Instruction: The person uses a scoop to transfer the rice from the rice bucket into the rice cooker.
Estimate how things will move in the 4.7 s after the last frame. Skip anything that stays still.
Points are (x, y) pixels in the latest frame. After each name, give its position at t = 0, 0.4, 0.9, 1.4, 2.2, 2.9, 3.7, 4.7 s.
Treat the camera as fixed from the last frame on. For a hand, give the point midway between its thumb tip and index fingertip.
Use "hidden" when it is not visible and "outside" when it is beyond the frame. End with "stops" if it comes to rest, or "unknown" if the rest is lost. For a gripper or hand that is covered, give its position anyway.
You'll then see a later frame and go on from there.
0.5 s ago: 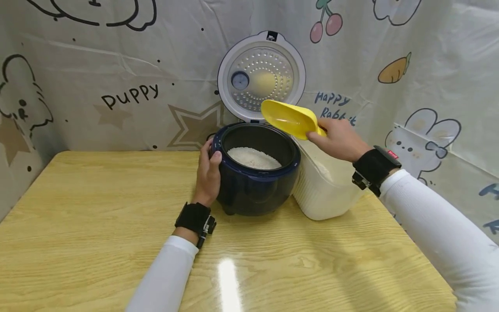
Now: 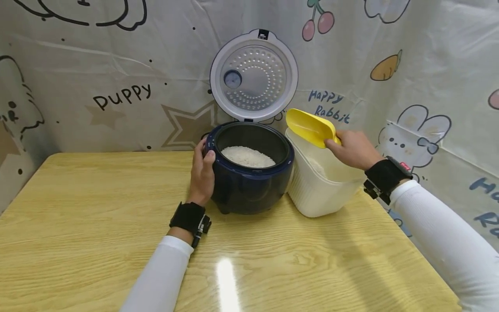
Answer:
yellow plastic scoop: (317, 131) (317, 141) (315, 142) (317, 141) (316, 145) (316, 153) (322, 163) (313, 154)
right hand: (319, 145) (321, 154) (322, 156) (323, 155) (321, 156) (318, 162) (323, 168) (315, 160)

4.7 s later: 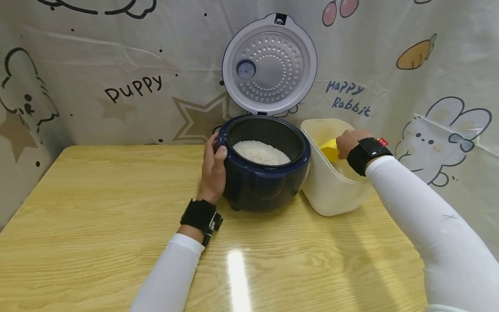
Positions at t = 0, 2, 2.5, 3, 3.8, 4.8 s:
yellow plastic scoop: (331, 150) hidden (345, 172) (352, 167) (362, 157) (331, 134)

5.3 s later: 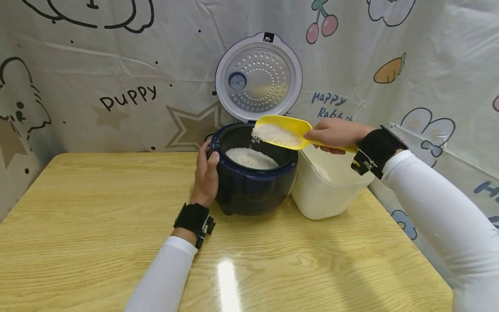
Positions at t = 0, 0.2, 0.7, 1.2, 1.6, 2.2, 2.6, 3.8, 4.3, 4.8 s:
yellow plastic scoop: (288, 133) (285, 131) (281, 124) (290, 120) (316, 123) (334, 142) (327, 155) (325, 172) (327, 176) (332, 178)
right hand: (303, 145) (298, 142) (287, 138) (299, 135) (322, 137) (338, 153) (331, 163) (325, 178) (329, 183) (331, 184)

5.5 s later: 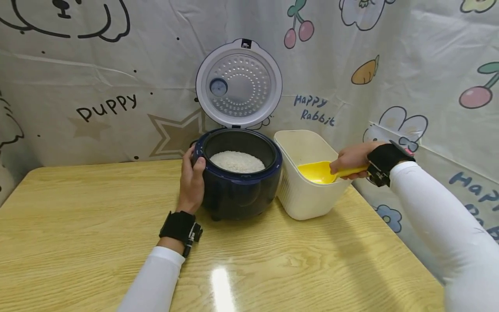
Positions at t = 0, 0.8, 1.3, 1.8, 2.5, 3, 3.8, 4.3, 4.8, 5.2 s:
yellow plastic scoop: (324, 172) (329, 164) (325, 148) (293, 134) (260, 139) (260, 136) (291, 156) (299, 199) (293, 229) (289, 233)
right hand: (327, 176) (338, 170) (335, 156) (307, 143) (275, 149) (276, 146) (302, 171) (309, 211) (307, 234) (302, 238)

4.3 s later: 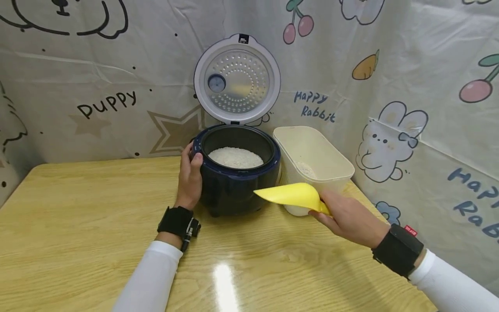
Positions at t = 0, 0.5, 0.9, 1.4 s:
yellow plastic scoop: (297, 196) (292, 225) (287, 230) (285, 234)
right hand: (306, 208) (305, 231) (301, 235) unknown

